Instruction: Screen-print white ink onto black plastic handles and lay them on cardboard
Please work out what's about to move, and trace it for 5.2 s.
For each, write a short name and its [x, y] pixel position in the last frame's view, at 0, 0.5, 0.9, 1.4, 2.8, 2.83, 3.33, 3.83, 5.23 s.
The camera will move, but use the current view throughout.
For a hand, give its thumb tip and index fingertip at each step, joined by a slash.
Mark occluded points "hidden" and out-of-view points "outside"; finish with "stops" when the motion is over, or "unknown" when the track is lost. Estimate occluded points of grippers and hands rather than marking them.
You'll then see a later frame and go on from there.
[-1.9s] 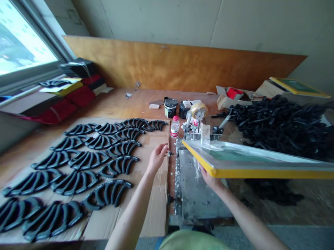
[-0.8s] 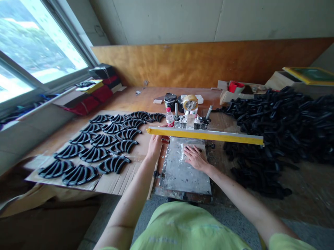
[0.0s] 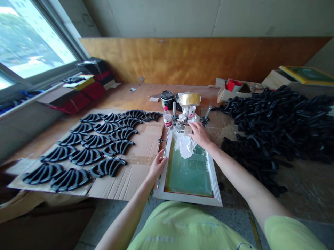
yellow-edged printing screen frame: [189, 165] [188, 165] [188, 165] [190, 165] [195, 133] [195, 133] [199, 134] [193, 156] [191, 164]
small wooden squeegee: [189, 131] [190, 144] [190, 148] [190, 131] [197, 124] [197, 124] [197, 124] [197, 124] [188, 128]
black plastic handle: hidden hidden hidden hidden [213, 148] [201, 147] [188, 152] hidden hidden
left hand: [168, 157]/[165, 151] [168, 158]/[167, 154] [168, 158]/[166, 154] [166, 155]/[166, 150] [156, 157]/[153, 157] [156, 152]/[154, 154] [159, 127]/[165, 130] [160, 145]/[166, 145] [164, 153]/[165, 150]
right hand: [190, 134]/[188, 125] [193, 142]/[192, 142] [192, 151]/[189, 152] [191, 134]/[189, 125] [211, 148]/[213, 147] [207, 149]/[208, 148] [191, 156]/[186, 153] unknown

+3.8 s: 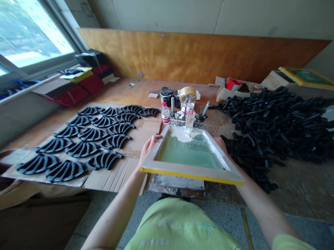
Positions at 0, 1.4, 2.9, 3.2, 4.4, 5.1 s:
yellow-edged printing screen frame: [189, 151] [187, 159] [194, 131] [197, 130] [184, 160] [199, 132]
small wooden squeegee: [189, 122] [185, 123] [186, 117] [186, 117] [183, 146] [188, 119]
black plastic handle: hidden hidden [194, 146] [185, 148] hidden [188, 148]
left hand: [156, 138]/[162, 139] [160, 146]/[162, 144] unknown

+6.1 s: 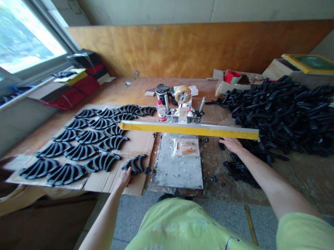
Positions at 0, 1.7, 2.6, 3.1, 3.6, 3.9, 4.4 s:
yellow-edged printing screen frame: [188, 129] [183, 155] [179, 160] [178, 160] [185, 129] stops
small wooden squeegee: [183, 115] [183, 115] [177, 144] [179, 124] [181, 118] stops
black plastic handle: hidden hidden hidden hidden [182, 145] [157, 162] [123, 172]
left hand: [133, 167]/[132, 177] [150, 141]/[156, 142] [160, 157]/[159, 151] [154, 149]/[157, 145] [162, 141]/[167, 142] [155, 162]/[161, 167] [127, 172]/[127, 182]

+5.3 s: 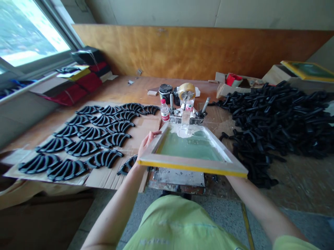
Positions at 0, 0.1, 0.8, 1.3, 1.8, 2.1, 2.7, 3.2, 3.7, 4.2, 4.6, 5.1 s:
yellow-edged printing screen frame: [189, 147] [186, 156] [182, 157] [183, 158] [197, 135] [199, 119] [199, 119] [199, 119] [199, 119] [199, 119] [199, 119] [187, 132]
small wooden squeegee: [186, 119] [186, 119] [182, 146] [184, 142] [187, 114] stops
black plastic handle: [143, 159] [143, 159] [143, 159] [143, 159] [143, 159] [143, 159] [143, 159] [139, 155] [139, 153] [153, 118] [153, 117] hidden
black plastic handle: [137, 161] [137, 161] [137, 161] [137, 161] [137, 161] [137, 161] [137, 161] [133, 160] [133, 156] [148, 118] [148, 117] hidden
black plastic handle: [130, 165] [130, 165] [130, 165] [130, 165] [130, 165] [130, 165] [130, 165] [128, 165] [126, 161] [142, 118] [144, 117] hidden
black plastic handle: [123, 170] [123, 170] [123, 170] [123, 170] [123, 170] [123, 170] [123, 170] [121, 172] [119, 167] [135, 119] [138, 117] hidden
black plastic handle: hidden hidden hidden hidden [185, 145] [181, 144] [116, 183] [116, 178] [115, 175] [134, 123] [136, 120] hidden
left hand: [153, 134]/[160, 134] [156, 144]/[161, 143] [162, 156]/[161, 150] [163, 155]/[161, 151] [152, 124]/[160, 125] [165, 141]/[170, 143] [117, 179]/[129, 184] [121, 175]/[129, 181] [120, 172]/[128, 177] [136, 122]/[140, 126] [137, 129]/[142, 131] [136, 142]/[138, 144]

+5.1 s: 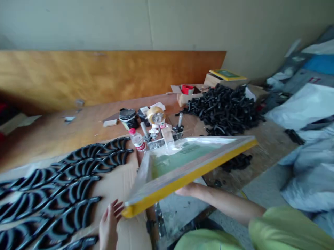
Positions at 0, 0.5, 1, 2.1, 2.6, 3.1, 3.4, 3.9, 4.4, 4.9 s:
yellow-edged printing screen frame: [185, 163] [201, 159] [201, 159] [201, 159] [202, 159] [193, 182] [192, 191] [187, 190] [188, 191] [200, 193]
small wooden squeegee: [168, 135] [168, 135] [168, 135] [168, 135] [168, 135] [168, 135] [172, 148] [174, 164] [179, 171] [171, 145]
bunch of black plastic handles: [236, 162] [234, 158] [222, 149] [227, 158] stops
left hand: [114, 204]/[117, 202] [134, 209]/[135, 207] [140, 209]/[141, 208] [139, 204]/[139, 201] [136, 176]/[139, 172] [151, 190]/[155, 184] [162, 196]/[155, 189] [161, 196]/[157, 190] [162, 196]/[157, 190] [152, 192]/[153, 183]
right hand: [168, 179]/[165, 176] [244, 154]/[248, 154] [221, 149]/[220, 144] [185, 169]/[181, 168] [182, 173]/[176, 168] [197, 146]/[193, 143] [175, 152]/[170, 147] [178, 165]/[175, 166] [182, 171]/[179, 174] [180, 134]/[176, 127]

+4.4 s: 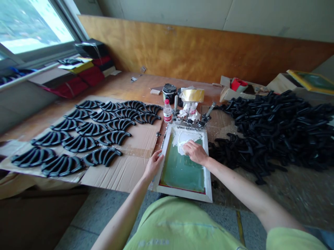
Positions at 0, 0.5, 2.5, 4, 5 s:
yellow-edged printing screen frame: [184, 162] [189, 158] [188, 156] [187, 159] [188, 130]
small wooden squeegee: [185, 147] [193, 122] stops
left hand: [164, 155]/[163, 151] [160, 142]/[163, 140] [157, 140]/[164, 141] [156, 141]/[164, 143] unknown
right hand: [189, 150]/[184, 150] [203, 120]/[203, 112] [215, 141]/[212, 140] [204, 122]/[203, 118] [211, 158]/[209, 150]

